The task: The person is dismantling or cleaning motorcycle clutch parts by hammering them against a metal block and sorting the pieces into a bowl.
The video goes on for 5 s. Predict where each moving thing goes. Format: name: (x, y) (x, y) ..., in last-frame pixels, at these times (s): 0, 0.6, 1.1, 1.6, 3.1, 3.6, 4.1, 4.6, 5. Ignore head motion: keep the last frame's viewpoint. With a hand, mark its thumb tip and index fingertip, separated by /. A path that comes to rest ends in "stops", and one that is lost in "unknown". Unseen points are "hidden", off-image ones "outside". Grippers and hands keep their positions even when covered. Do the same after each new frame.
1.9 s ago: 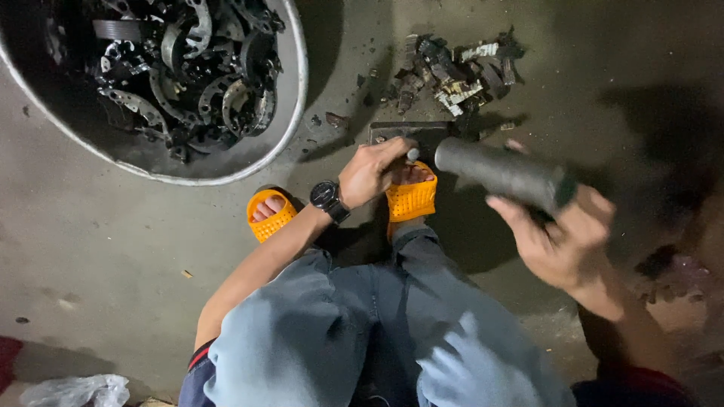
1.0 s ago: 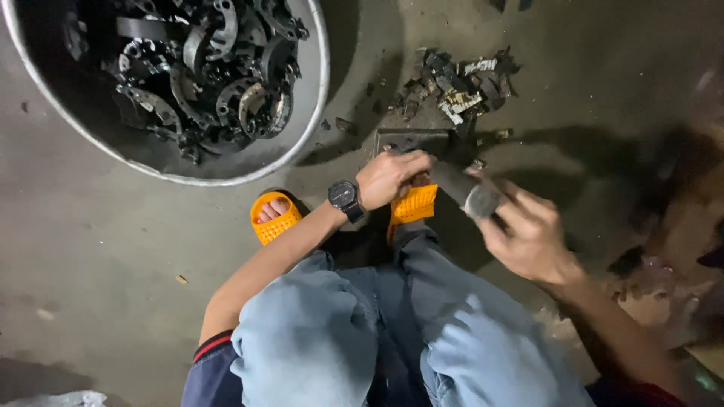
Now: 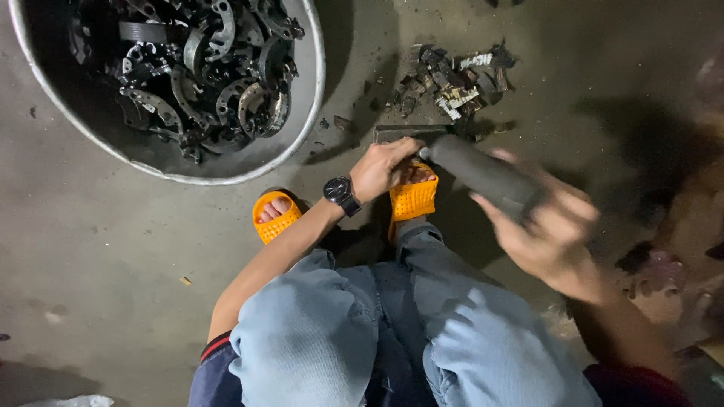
steel hammer with cylindrical head: (500, 188) (517, 126) (524, 142) (510, 150) (544, 129) (509, 125) (519, 123) (454, 126) (438, 183)
thin steel chisel: (422, 155) (400, 116) (426, 141) (411, 144) (439, 138) (422, 110) (404, 81) (385, 51) (371, 69)
dark curved clutch shoe: (415, 156) (415, 156) (415, 156) (415, 156) (415, 156) (415, 156) (415, 156) (415, 156) (384, 126)
left hand: (404, 163)/(420, 151) (399, 135)/(408, 109) (403, 155)/(423, 145) (399, 158)/(416, 147) (428, 144)/(442, 136) (416, 149)/(455, 134) (428, 160)/(446, 148) (367, 93)/(375, 70) (361, 144)/(368, 130)
right hand: (475, 192)/(496, 172) (505, 146)/(512, 135) (510, 161)/(519, 161) (492, 168)/(506, 148) (534, 147)/(537, 139) (510, 144)/(512, 126) (516, 141)/(530, 138) (443, 142)/(447, 149) (428, 189)/(441, 188)

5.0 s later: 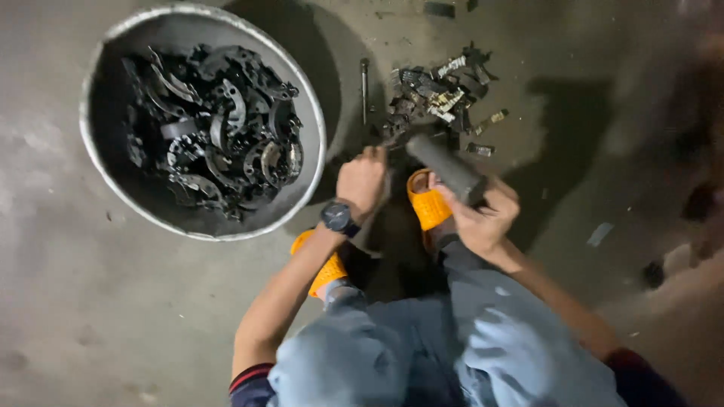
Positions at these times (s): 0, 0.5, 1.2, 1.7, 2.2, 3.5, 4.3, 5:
steel hammer with cylindrical head: (450, 174) (506, 280) (534, 224) (536, 193) (530, 184) (451, 170) (455, 186) (588, 238)
dark curved clutch shoe: (393, 145) (368, 137) (306, 118) hidden hidden hidden hidden hidden
dark curved clutch shoe: hidden hidden hidden hidden (431, 22) (405, 167) stops
left hand: (376, 167)/(379, 153) (424, 167)/(432, 157) (334, 113)/(308, 101) outside (449, 42)/(450, 33) (413, 176)/(401, 173) stops
right hand: (443, 183)/(455, 178) (488, 279)/(516, 276) (524, 227)/(529, 222) (533, 202)/(534, 196) (533, 200)/(537, 201) (449, 200)/(467, 186) (466, 203)/(478, 190) (529, 229)/(525, 232)

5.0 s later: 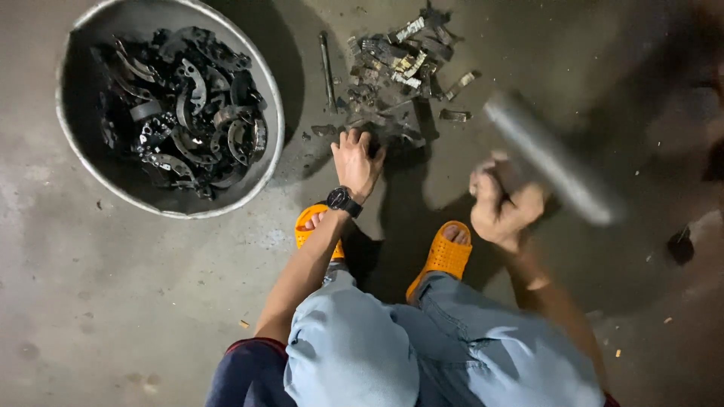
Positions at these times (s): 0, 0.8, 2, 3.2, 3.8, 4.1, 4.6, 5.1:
steel hammer with cylindrical head: (541, 167) (525, 185) (511, 199) (524, 191) (520, 197) (518, 206) (519, 197) (487, 171)
dark curved clutch shoe: (379, 136) (87, 130) hidden hidden hidden hidden hidden hidden
dark curved clutch shoe: hidden hidden outside (182, 183) hidden hidden hidden hidden
dark curved clutch shoe: hidden hidden hidden hidden hidden hidden (384, 134) (391, 115)
left hand: (384, 150)/(369, 147) (111, 112)/(102, 113) outside (210, 183)/(172, 167) outside outside (382, 134)/(384, 111) (383, 136)/(393, 120)
right hand: (478, 165)/(480, 173) (517, 201)/(516, 204) (503, 208)/(513, 213) (517, 201)/(524, 205) (511, 208)/(515, 219) (510, 210)/(519, 224) (509, 202)/(527, 210) (475, 196)/(477, 199)

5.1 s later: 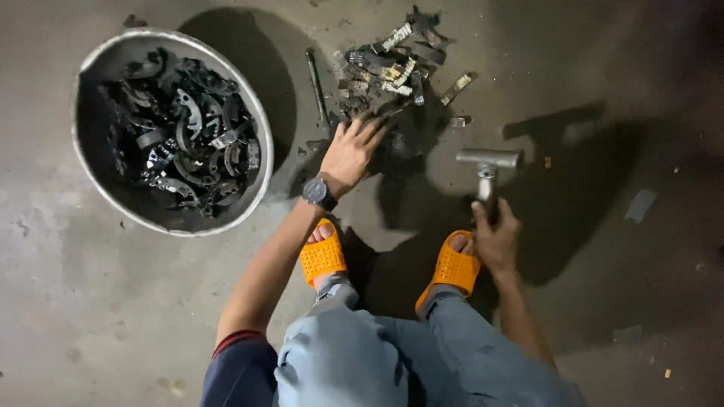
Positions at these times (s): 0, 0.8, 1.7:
steel hammer with cylindrical head: (488, 179) (406, 134) (484, 162)
dark curved clutch shoe: (382, 127) (369, 143) (349, 182)
left hand: (376, 148)/(385, 132) (377, 157)/(364, 151) (357, 190)/(341, 184)
right hand: (474, 206)/(478, 209) (410, 168)/(426, 156) (477, 187)/(492, 197)

